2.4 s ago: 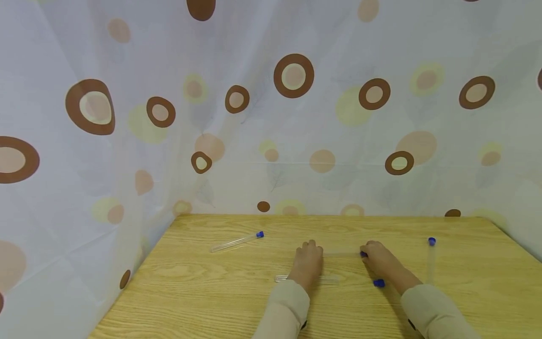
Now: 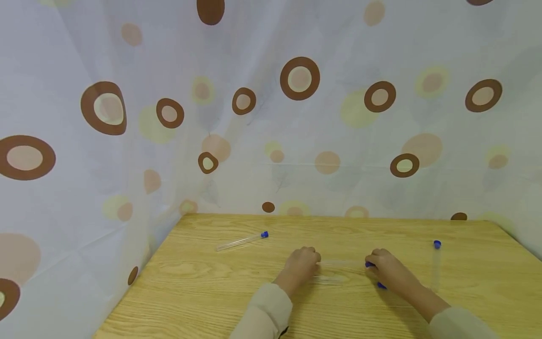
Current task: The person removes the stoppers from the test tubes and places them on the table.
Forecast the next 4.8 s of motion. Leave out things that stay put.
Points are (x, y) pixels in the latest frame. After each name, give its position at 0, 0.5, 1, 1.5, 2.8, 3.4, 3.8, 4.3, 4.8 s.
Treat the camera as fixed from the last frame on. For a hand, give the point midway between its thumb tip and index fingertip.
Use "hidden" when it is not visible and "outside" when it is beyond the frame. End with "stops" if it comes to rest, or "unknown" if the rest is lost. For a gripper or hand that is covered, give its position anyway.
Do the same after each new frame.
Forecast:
clear test tube: (340, 264) (337, 265) (334, 266) (332, 269) (329, 281) (327, 285) (326, 289) (326, 294) (327, 295)
blue stopper: (369, 265) (368, 268) (365, 269) (364, 271) (361, 284) (359, 288) (360, 291) (360, 297) (362, 298)
left hand: (322, 260) (320, 263) (318, 264) (315, 265) (310, 278) (308, 281) (307, 285) (307, 289) (308, 290)
right hand: (367, 265) (366, 267) (365, 269) (363, 270) (361, 283) (359, 287) (358, 289) (358, 294) (360, 294)

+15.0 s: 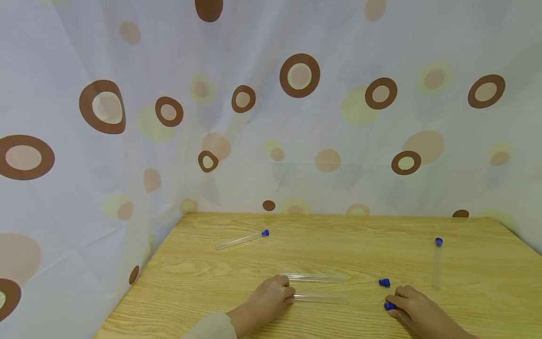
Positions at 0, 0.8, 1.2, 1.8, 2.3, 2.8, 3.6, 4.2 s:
left hand: (300, 294) (300, 294) (299, 294) (299, 295) (300, 294) (299, 294) (295, 288) (288, 281)
right hand: (385, 302) (386, 302) (386, 302) (386, 301) (386, 300) (386, 298) (385, 294) (378, 287)

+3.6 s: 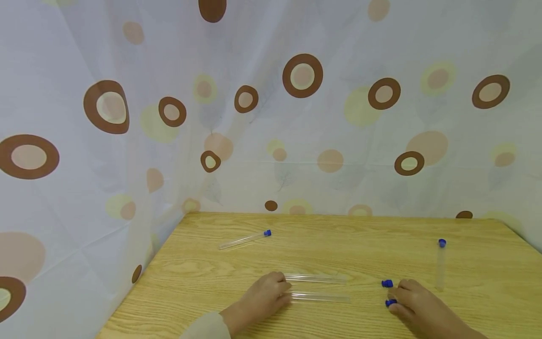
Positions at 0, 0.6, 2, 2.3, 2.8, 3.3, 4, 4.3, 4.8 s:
left hand: (297, 288) (290, 281) (267, 262) (262, 259) (255, 254) (250, 251) (243, 248) (242, 245) (239, 245)
right hand: (388, 295) (380, 288) (342, 273) (337, 268) (330, 264) (323, 261) (312, 256) (307, 257) (301, 259)

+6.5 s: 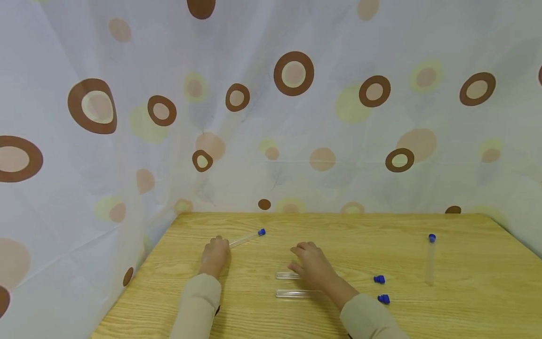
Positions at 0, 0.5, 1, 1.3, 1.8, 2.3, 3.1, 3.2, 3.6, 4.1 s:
clear test tube: (238, 241) (240, 244) (240, 246) (243, 246) (246, 247) (255, 247) (264, 249) (265, 250) (272, 251) (277, 251)
blue stopper: (262, 232) (263, 232) (263, 235) (266, 236) (271, 238) (280, 240) hidden hidden hidden hidden
left hand: (233, 247) (234, 249) (234, 251) (234, 252) (237, 253) (244, 249) (255, 249) (258, 249) (265, 250) (267, 250)

